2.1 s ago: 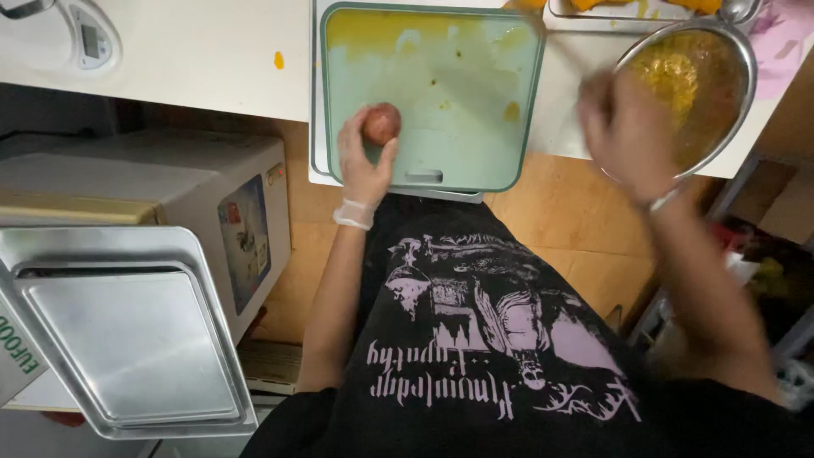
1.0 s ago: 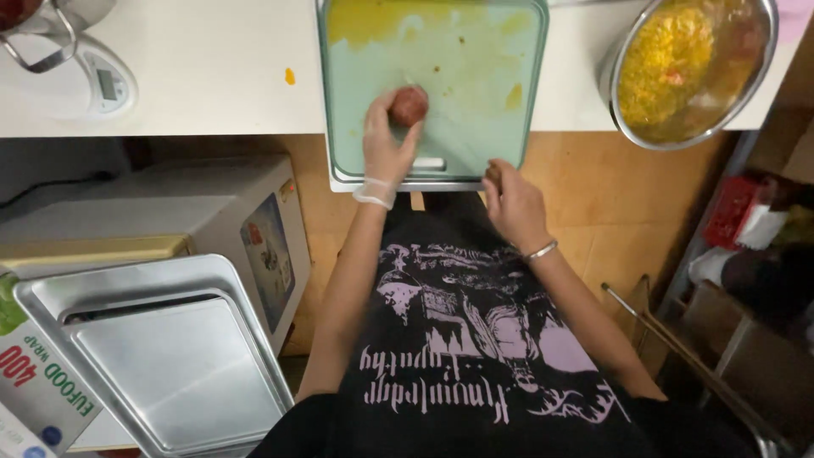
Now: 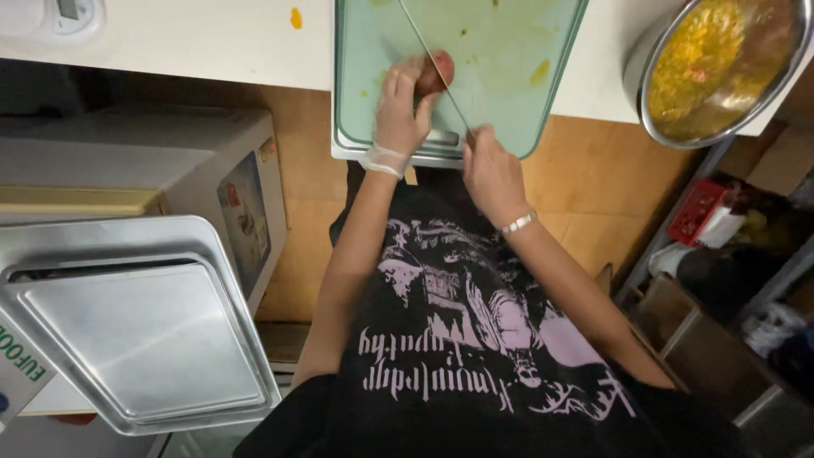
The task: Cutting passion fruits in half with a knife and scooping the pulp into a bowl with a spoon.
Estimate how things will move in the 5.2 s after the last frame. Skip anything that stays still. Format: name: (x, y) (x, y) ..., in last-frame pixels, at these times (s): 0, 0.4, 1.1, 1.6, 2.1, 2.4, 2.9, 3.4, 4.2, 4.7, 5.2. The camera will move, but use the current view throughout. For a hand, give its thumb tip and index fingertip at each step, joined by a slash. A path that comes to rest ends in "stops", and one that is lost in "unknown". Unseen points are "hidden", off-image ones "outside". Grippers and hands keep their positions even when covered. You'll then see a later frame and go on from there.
kitchen knife: (438, 70) (433, 73) (533, 114) (555, 105) (544, 95) (503, 94) (469, 105) (426, 48) (466, 92) (552, 100) (546, 93)
reddish-brown passion fruit: (435, 71) (435, 75) (437, 54) outside outside outside outside outside outside outside hidden
brown passion fruit: hidden hidden hidden hidden hidden (435, 63) (430, 70) (432, 69) (429, 71) outside hidden
left hand: (431, 97)/(419, 65) (433, 99)/(420, 65) (445, 65)/(437, 22) outside unknown
right hand: (463, 147)/(480, 140) (461, 142)/(477, 138) (536, 186)/(544, 180) (553, 166)/(560, 162) (545, 159)/(551, 152) (531, 159)/(538, 143) (503, 164)/(510, 148) (466, 125)/(480, 116) (496, 162)/(505, 149) (546, 168)/(554, 161) (544, 162)/(552, 155)

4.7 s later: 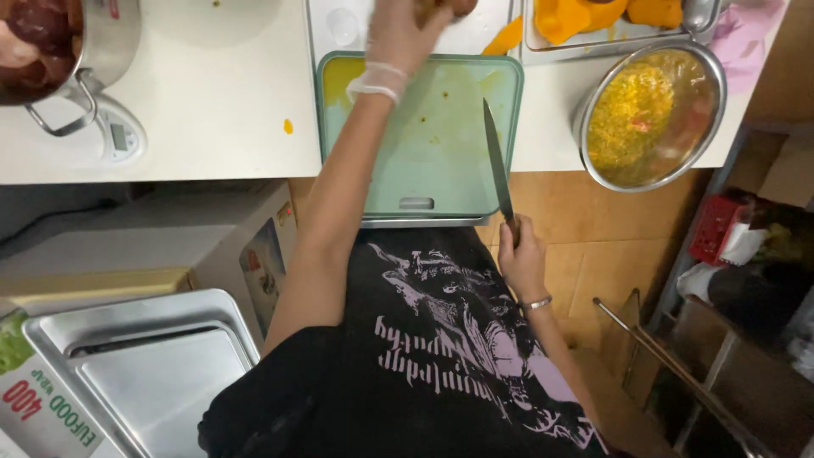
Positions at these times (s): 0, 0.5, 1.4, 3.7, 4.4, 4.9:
kitchen knife: (499, 168) (491, 164) (425, 185) (484, 163) (423, 174) (400, 165)
dark red passion fruit: hidden (395, 36) (394, 158) (388, 42) stops
left hand: (443, 13)/outside (416, 36)/(390, 14) (397, 169)/(382, 154) unknown
right hand: (504, 226)/(511, 219) (500, 222)/(507, 215) (458, 233)/(470, 229) (502, 223)/(506, 218) (459, 227)/(469, 217) (431, 213)/(446, 205)

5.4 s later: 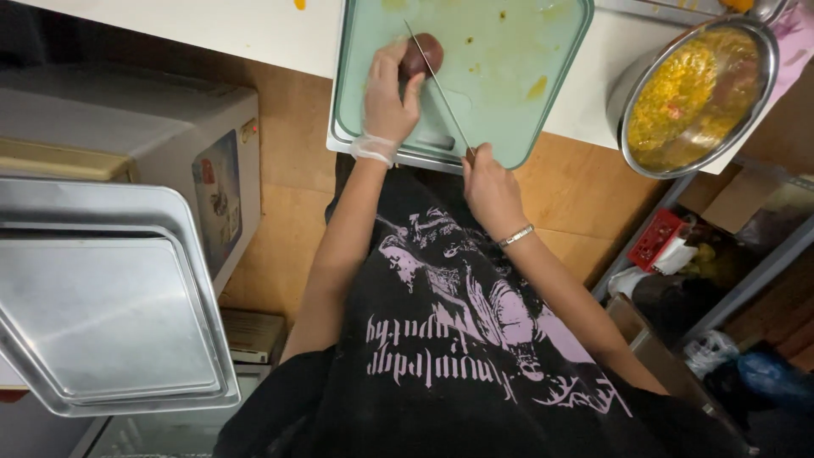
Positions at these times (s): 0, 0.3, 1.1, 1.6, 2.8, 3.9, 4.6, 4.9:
kitchen knife: (440, 93) (427, 64) (560, 141) (550, 130) (433, 123) (420, 97) (575, 128) (553, 130)
dark purple passion fruit: (421, 56) (420, 50) outside stops
orange-brown passion fruit: hidden hidden hidden hidden (416, 100) (416, 102) outside outside
left hand: (420, 74)/(405, 41) (420, 70)/(401, 35) outside unknown
right hand: (462, 156)/(479, 153) (449, 128)/(467, 123) (541, 203)/(543, 205) (536, 193)/(542, 192) (465, 190)/(477, 183) (449, 162)/(463, 158) (553, 191)/(556, 196) (539, 187)/(545, 188)

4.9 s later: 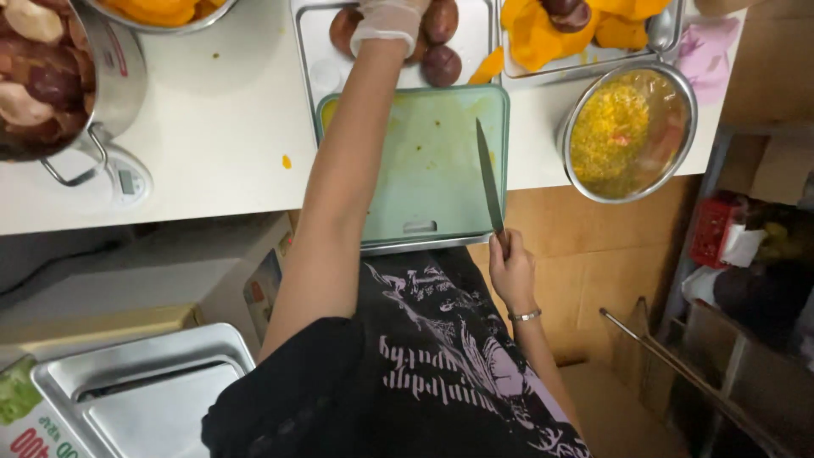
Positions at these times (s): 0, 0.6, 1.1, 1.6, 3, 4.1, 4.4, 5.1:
kitchen knife: (490, 184) (448, 188) (411, 200) (372, 187) (397, 204) (520, 193) (512, 181) (448, 196)
dark purple passion fruit: hidden (382, 175) (373, 201) (374, 204) (370, 202) hidden hidden hidden
left hand: outside/(402, 3) (396, 180)/(368, 153) (390, 204)/(369, 189) (385, 204)/(365, 188) (383, 201)/(363, 187) (469, 34)/(464, 33) unknown
right hand: (493, 235)/(501, 234) (477, 230)/(482, 219) (448, 246)/(455, 236) (411, 234)/(426, 225) (423, 246)/(437, 238) (516, 248)/(520, 257) (512, 239)/(518, 248) (481, 242)/(486, 232)

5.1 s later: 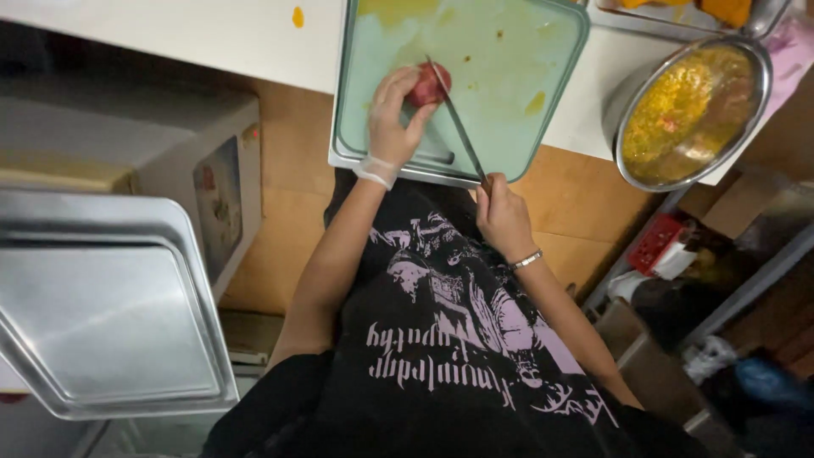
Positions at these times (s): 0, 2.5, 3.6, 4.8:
kitchen knife: (459, 125) (551, 117) (426, 47) (448, 106)
left hand: (434, 106)/(415, 77) outside (436, 103)/(428, 74) (434, 91)/(422, 62)
right hand: (478, 188)/(488, 178) (532, 184)/(539, 185) (446, 124)/(465, 119) (460, 168)/(475, 163)

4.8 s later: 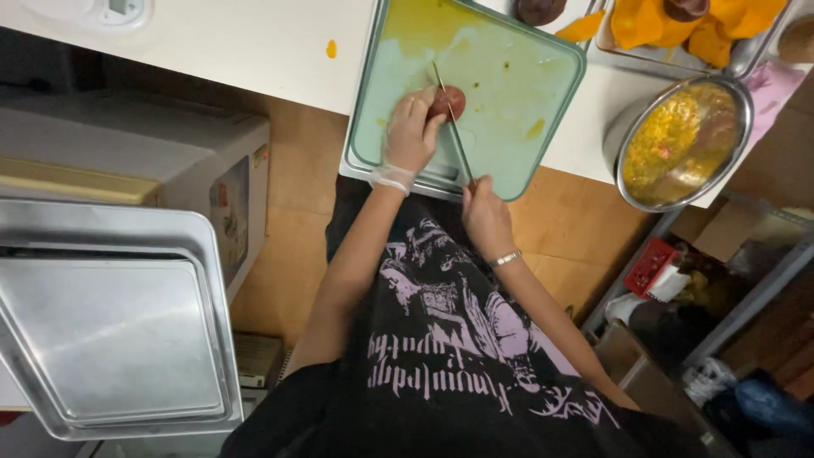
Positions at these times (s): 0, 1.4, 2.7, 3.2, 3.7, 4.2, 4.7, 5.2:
kitchen knife: (454, 129) (552, 158) (550, 153) (552, 150) (558, 138) (472, 140) (462, 119) (443, 93)
red passion fruit: (446, 104) outside hidden outside stops
left hand: (442, 114)/(432, 88) (594, 12)/(606, 1) (554, 18)/(554, 12) unknown
right hand: (464, 185)/(478, 181) (530, 211)/(532, 217) (530, 205)/(534, 209) (532, 200)/(536, 204) (537, 193)/(536, 201) (491, 187)/(499, 178) (480, 183)/(494, 180) (463, 162)/(477, 158)

